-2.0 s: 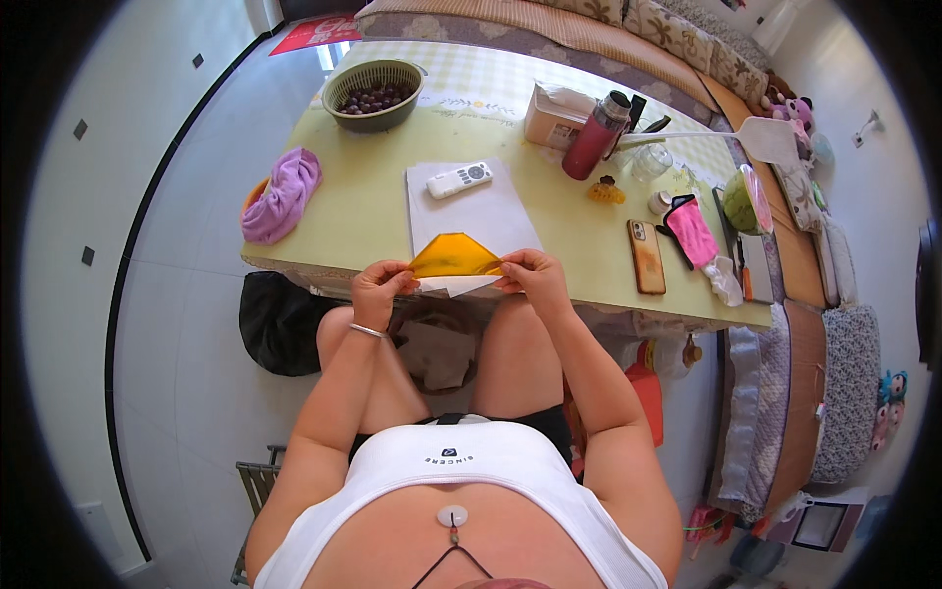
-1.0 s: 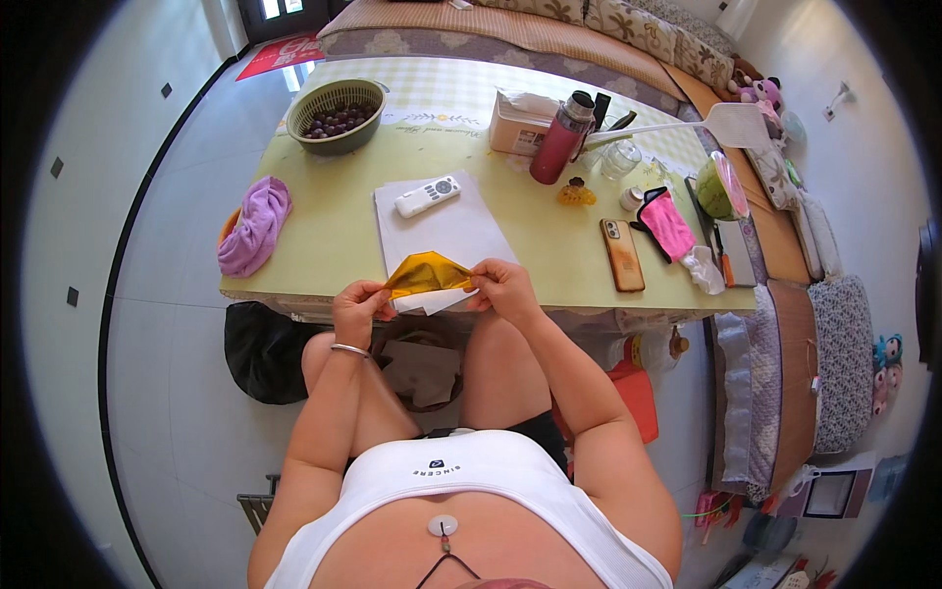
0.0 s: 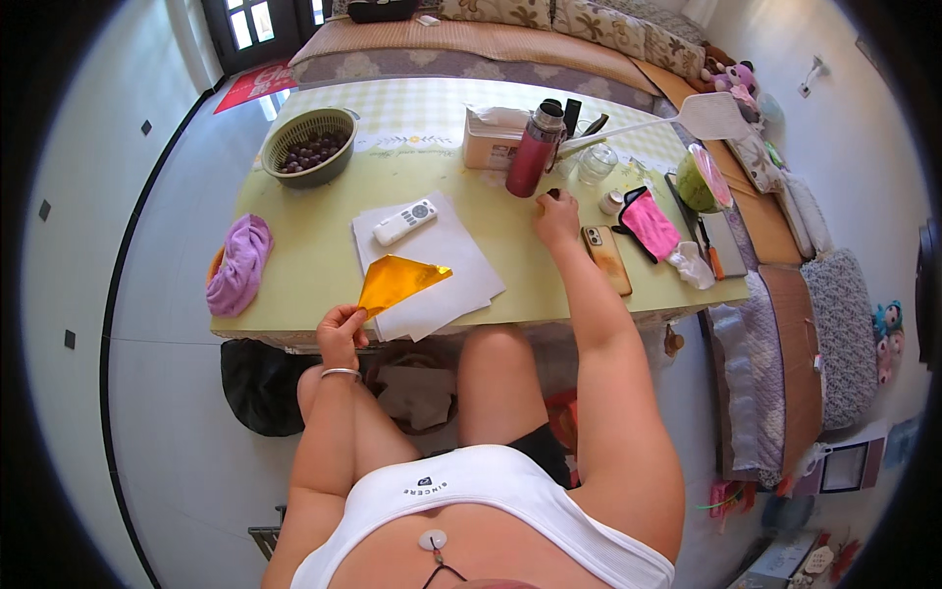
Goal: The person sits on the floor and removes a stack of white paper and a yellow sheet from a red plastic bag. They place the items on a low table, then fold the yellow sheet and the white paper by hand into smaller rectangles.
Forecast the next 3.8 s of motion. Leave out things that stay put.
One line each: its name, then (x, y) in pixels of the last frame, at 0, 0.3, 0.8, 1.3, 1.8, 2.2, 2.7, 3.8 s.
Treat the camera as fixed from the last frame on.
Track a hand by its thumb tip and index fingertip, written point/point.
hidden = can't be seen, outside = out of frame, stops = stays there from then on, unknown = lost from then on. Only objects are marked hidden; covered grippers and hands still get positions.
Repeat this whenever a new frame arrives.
small yellow toy with dark top: (551, 199) (508, 219) (474, 199) (391, 179) (383, 181) stops
right hand: (540, 213)/(536, 200) (507, 229)/(508, 213) (468, 208)/(478, 193) (395, 188)/(398, 170) (442, 243)/(438, 249) (399, 272)/(396, 271) (431, 253)/(428, 239) (437, 263)/(429, 259)

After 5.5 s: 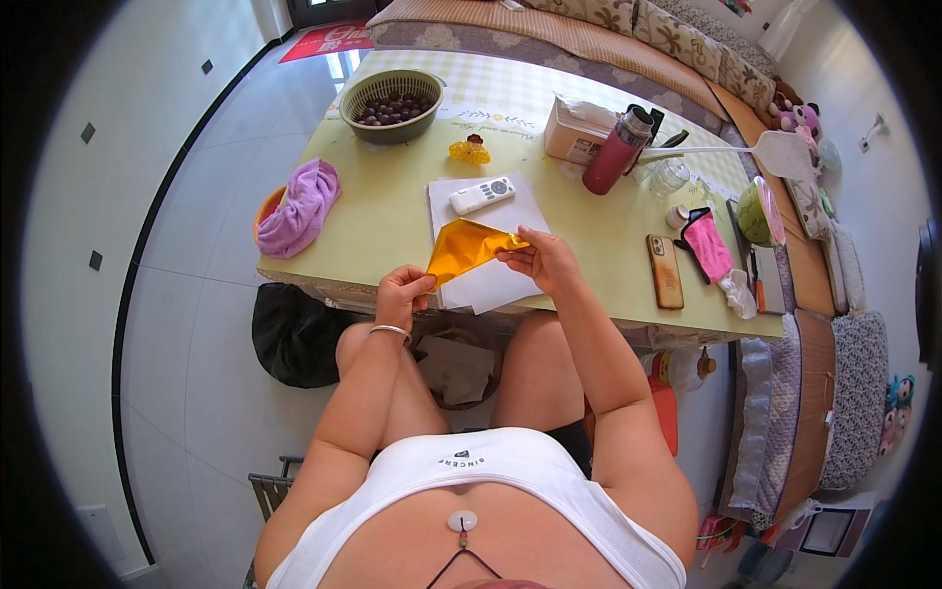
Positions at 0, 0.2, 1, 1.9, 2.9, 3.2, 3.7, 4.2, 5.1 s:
folded triangular gold foil paper: (468, 246) (468, 247) (468, 247) (468, 251) (475, 251) (471, 249) (510, 233) (606, 223) (619, 206)
right hand: (524, 226)/(512, 235) (523, 228)/(512, 236) (518, 240)/(510, 241) (513, 246)/(510, 250) (524, 237)/(519, 236) (502, 246)/(499, 242) (529, 231)/(530, 228) (617, 214)/(632, 202) (581, 228)/(603, 207)

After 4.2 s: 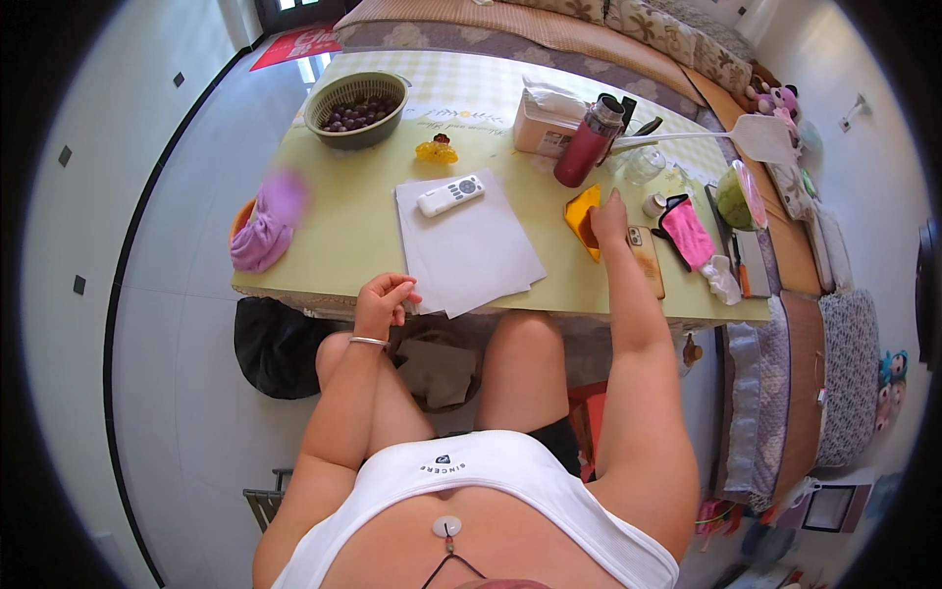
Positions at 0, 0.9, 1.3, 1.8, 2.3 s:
folded triangular gold foil paper: (583, 216) (595, 198) stops
stack of white paper: (465, 243) (465, 243) (462, 243) (461, 245) (465, 266)
left hand: (409, 283)/(413, 282) (408, 283)/(413, 283) (409, 284)/(415, 283) (423, 305)/(420, 273) (420, 268)/(413, 268)
right hand: (594, 206)/(609, 193) (557, 223)/(579, 200) (501, 291)/(495, 256) (500, 299)/(489, 283) (511, 250)/(513, 247)

